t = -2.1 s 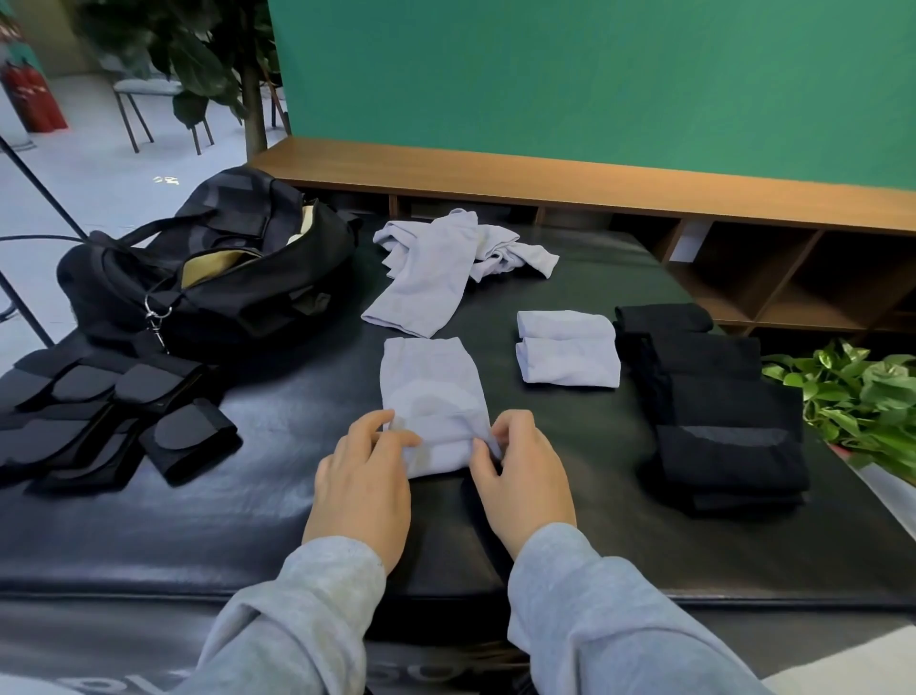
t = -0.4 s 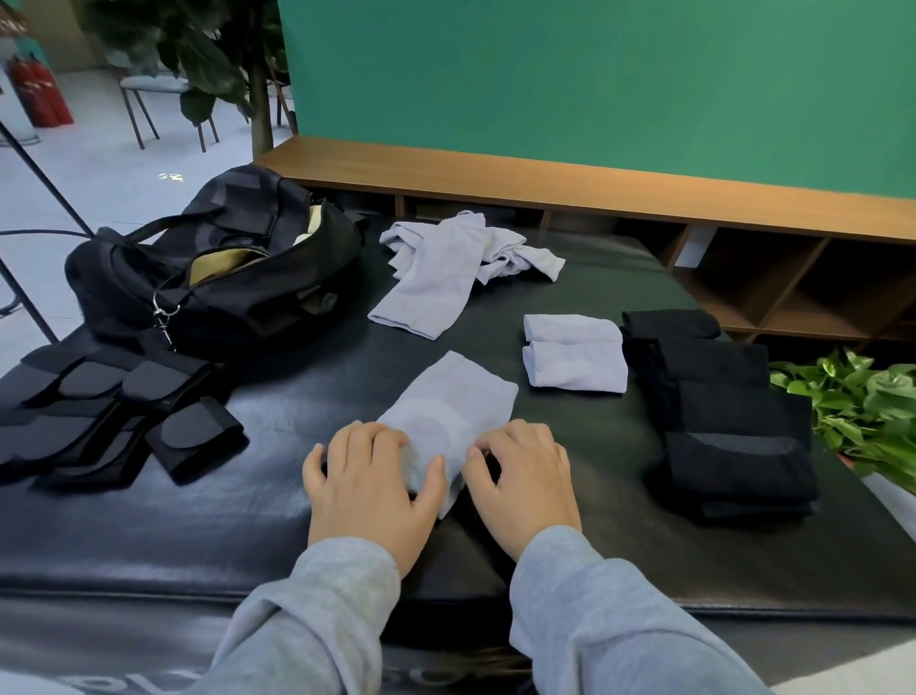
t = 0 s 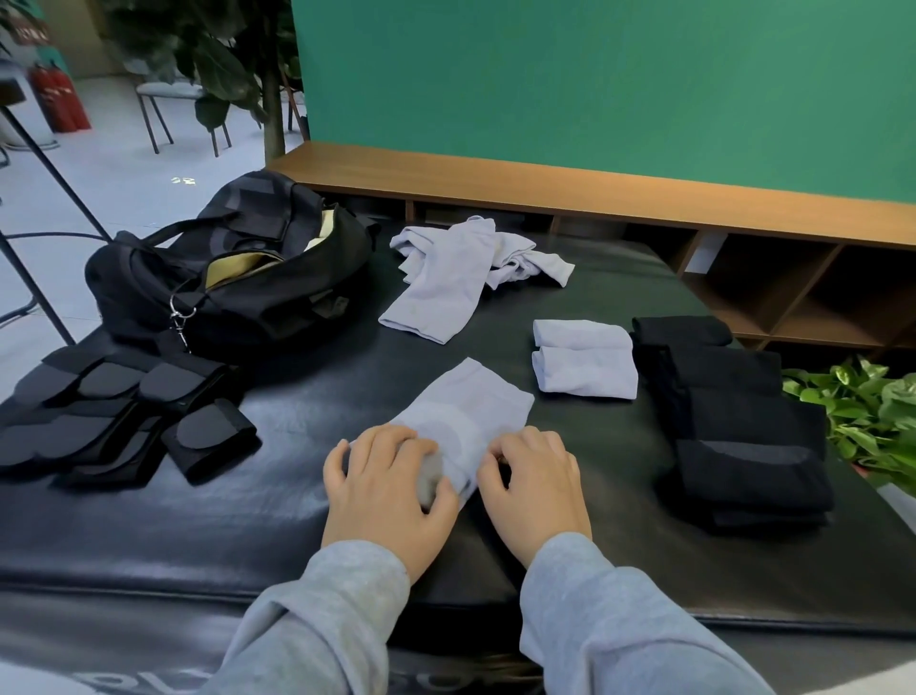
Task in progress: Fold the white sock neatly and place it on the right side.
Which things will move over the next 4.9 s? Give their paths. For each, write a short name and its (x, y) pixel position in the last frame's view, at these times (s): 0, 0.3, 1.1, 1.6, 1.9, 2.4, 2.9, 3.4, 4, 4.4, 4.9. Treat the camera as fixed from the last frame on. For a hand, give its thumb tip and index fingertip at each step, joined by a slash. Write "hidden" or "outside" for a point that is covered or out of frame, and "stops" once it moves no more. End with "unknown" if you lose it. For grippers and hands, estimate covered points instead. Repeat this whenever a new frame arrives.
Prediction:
left hand: (443, 480)/(433, 456) (452, 483)/(437, 464) (429, 469)/(431, 481) (432, 469)/(415, 456) (434, 469)/(427, 465) (473, 502)/(462, 471) (454, 489)/(452, 499) (454, 486)/(449, 496) (441, 466)/(440, 441) (420, 444)/(408, 420) (460, 469)/(440, 438)
right hand: (487, 449)/(484, 462) (490, 447)/(486, 461) (512, 442)/(510, 438) (491, 452)/(480, 449) (501, 441)/(496, 440) (492, 450)/(492, 472) (482, 480)/(470, 475) (486, 487)/(457, 472) (515, 431)/(512, 436) (499, 445)/(508, 428) (500, 462)/(491, 431)

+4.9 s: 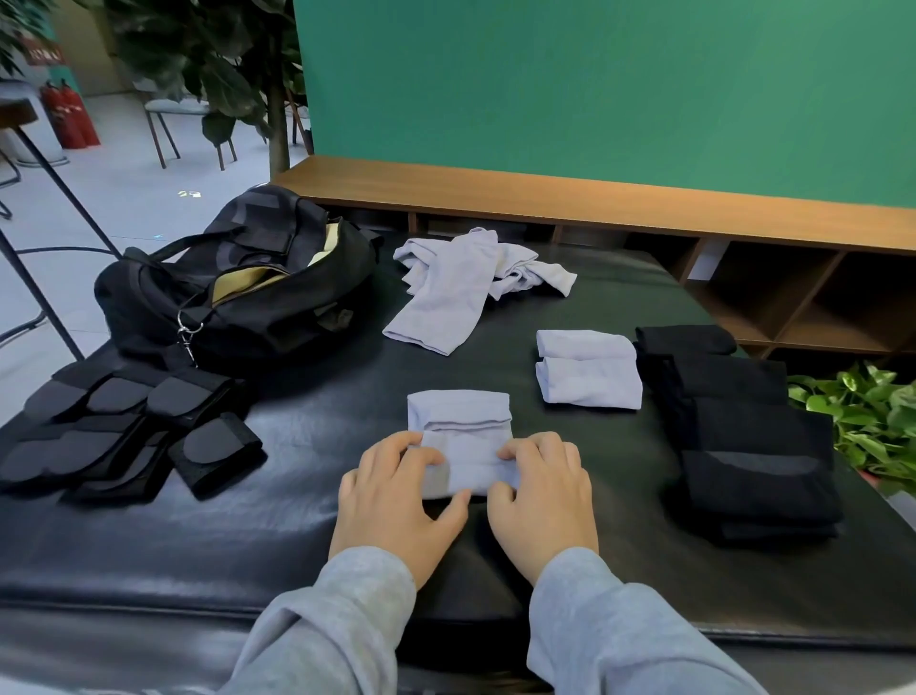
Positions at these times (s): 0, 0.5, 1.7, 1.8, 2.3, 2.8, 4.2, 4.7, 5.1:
white sock: (462, 443) (462, 435) (465, 438) (467, 439) (465, 450) (463, 447) (574, 435) (600, 415) (601, 407)
left hand: (466, 482)/(445, 451) (417, 480)/(428, 439) (430, 464)/(430, 455) (431, 461)/(434, 452) (426, 456)/(430, 459) (416, 430)/(394, 417) (421, 435)/(427, 417) (420, 438)/(431, 424) (431, 441)/(428, 414)
right hand: (505, 475)/(496, 443) (505, 466)/(495, 439) (507, 461)/(496, 447) (507, 461)/(497, 454) (504, 457)/(499, 454) (516, 427)/(517, 444) (529, 451)/(535, 433) (553, 448)/(592, 412) (530, 441)/(556, 402)

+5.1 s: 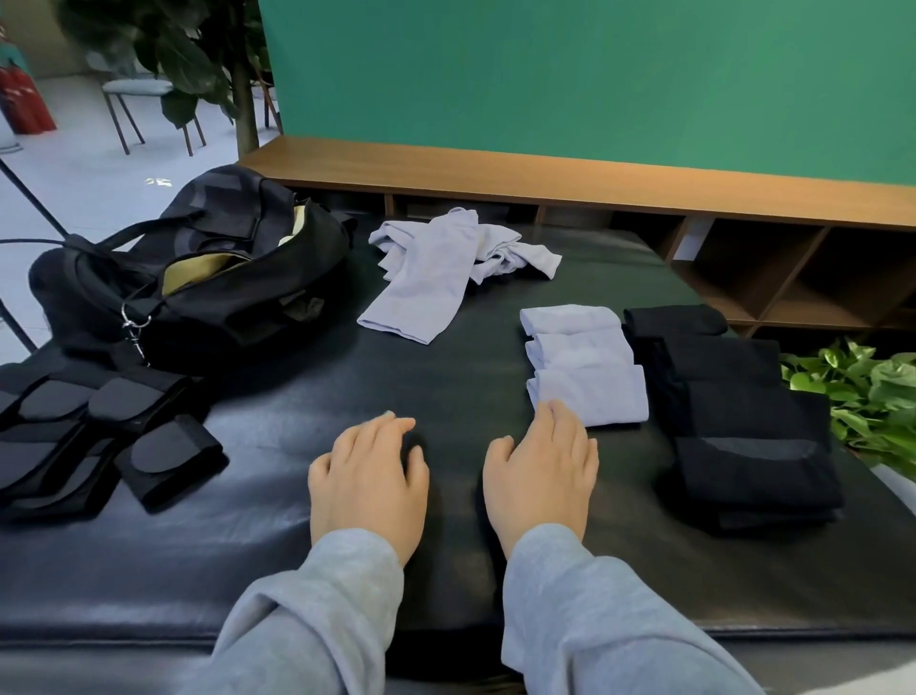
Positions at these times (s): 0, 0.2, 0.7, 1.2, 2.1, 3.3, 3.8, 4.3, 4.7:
white sock: (426, 281) (426, 281) (426, 281) (430, 278) (416, 303) (431, 399) (432, 406) (433, 399) (428, 397)
left hand: (410, 438)/(407, 409) (431, 424)/(411, 379) (461, 376)/(449, 348) (458, 360)/(433, 345) (450, 419)/(450, 383) (384, 461)/(391, 424) (384, 433)/(368, 408) (419, 452)/(429, 443) (437, 464)/(402, 412)
right hand: (516, 434)/(543, 391) (490, 425)/(502, 373) (497, 429)/(495, 396) (495, 427)/(488, 401) (495, 432)/(491, 404) (481, 437)/(469, 435) (494, 434)/(491, 428) (482, 436)/(466, 411) (450, 445)/(442, 416)

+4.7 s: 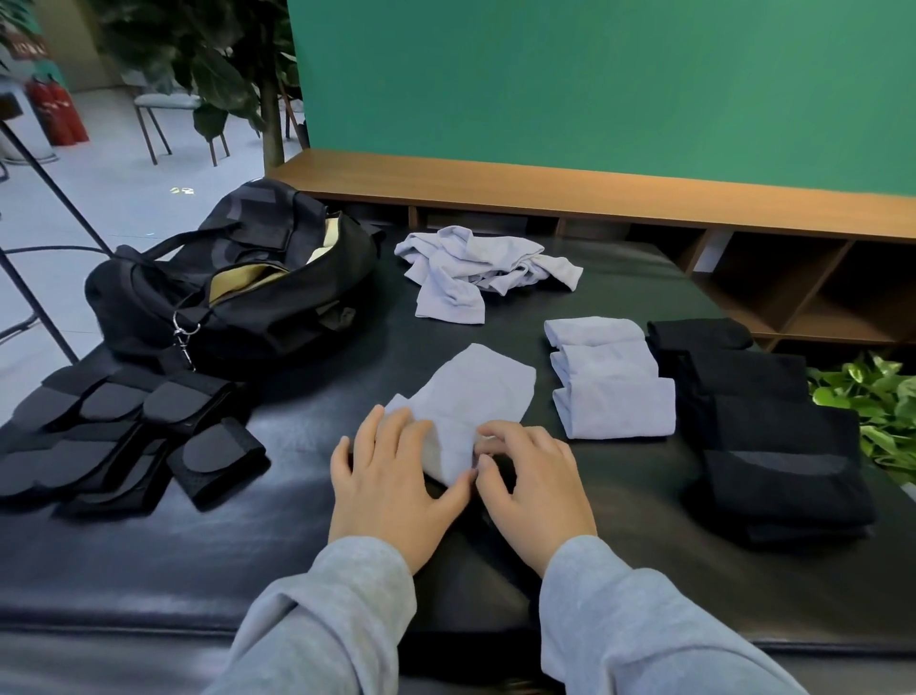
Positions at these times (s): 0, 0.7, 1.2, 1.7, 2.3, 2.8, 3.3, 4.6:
white sock: (465, 406) (439, 397) (438, 394) (439, 387) (435, 386) (431, 383) (433, 386) (447, 410)
left hand: (471, 471)/(433, 419) (414, 462)/(435, 445) (430, 446)/(429, 440) (435, 453)/(415, 427) (440, 450)/(421, 425) (439, 447)/(415, 412) (443, 450)/(418, 425) (487, 483)/(473, 444)
right hand: (482, 453)/(473, 424) (502, 439)/(505, 420) (502, 441)/(501, 426) (499, 441)/(497, 435) (498, 439)/(500, 420) (474, 446)/(477, 413) (482, 444)/(484, 424) (501, 447)/(490, 424)

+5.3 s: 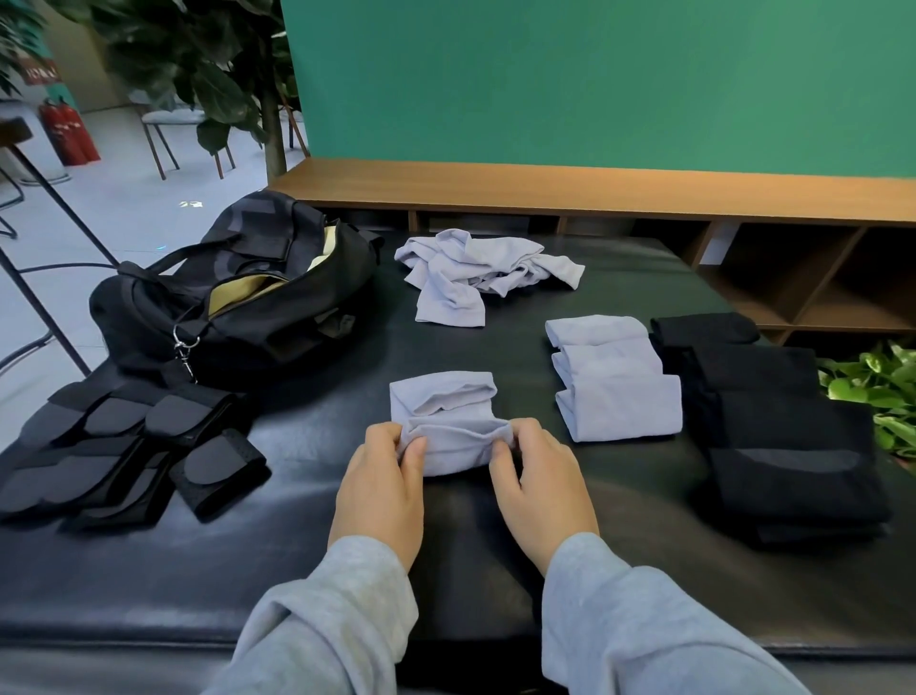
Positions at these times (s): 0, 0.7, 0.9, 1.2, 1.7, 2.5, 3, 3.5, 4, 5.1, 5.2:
white sock: (621, 407) (621, 407) (621, 407) (621, 407) (621, 407) (621, 407) (621, 407) (621, 407) (672, 403) (614, 385) (614, 385)
white sock: (449, 423) (452, 421) (453, 420) (466, 426) (459, 450) (483, 469) (599, 485) (582, 501) (606, 499) (650, 456) (652, 453)
left hand: (415, 433)/(411, 442) (434, 451)/(431, 439) (435, 468)/(437, 432) (421, 447)/(427, 456) (413, 429)/(401, 428) (408, 440)/(432, 440) (417, 443)/(430, 442) (474, 470)/(491, 459) (651, 430)/(670, 427) (635, 500)/(629, 485) (632, 488)/(619, 473)
right hand: (493, 442)/(490, 454) (500, 457)/(484, 414) (502, 448)/(488, 419) (510, 434)/(507, 425) (497, 435)/(506, 418) (471, 492)/(463, 464) (555, 508)/(583, 464) (553, 539)/(574, 492) (573, 532)/(603, 516) (608, 504)/(641, 466) (644, 492)/(663, 466)

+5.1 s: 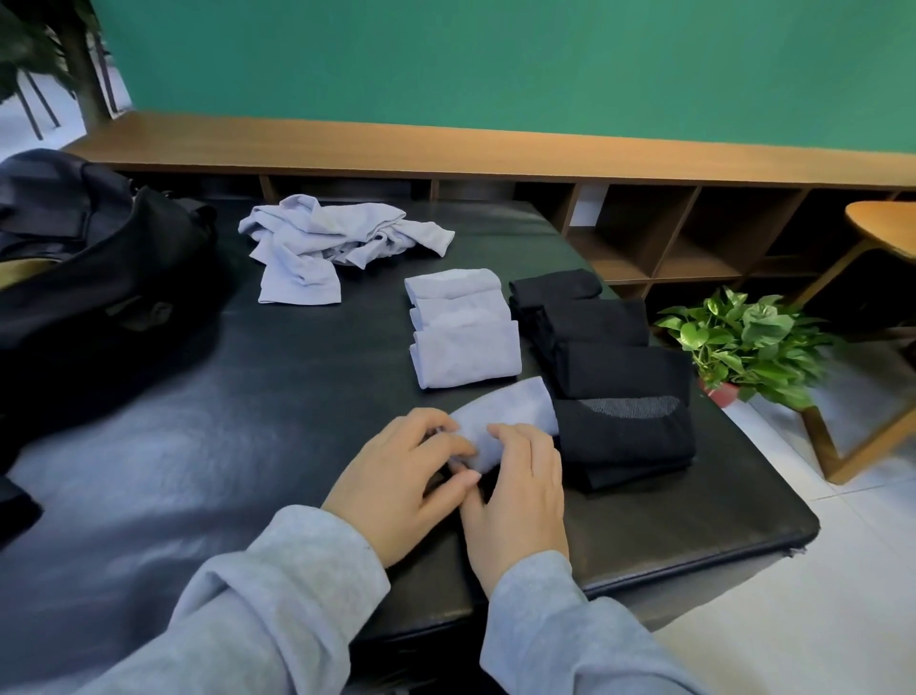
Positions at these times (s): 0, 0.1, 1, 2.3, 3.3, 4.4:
pile of white socks: (332, 241) (332, 241) (332, 241) (332, 241) (332, 231) (309, 283)
left hand: (471, 472)/(472, 455) (468, 460)/(464, 444) (430, 420)/(440, 386) (285, 381)/(283, 327) (368, 258)/(360, 192) (290, 296)/(304, 306)
right hand: (459, 476)/(487, 433) (483, 461)/(503, 431) (449, 468)/(471, 406) (318, 434)/(325, 375) (336, 355)/(342, 326) (345, 361)/(348, 328)

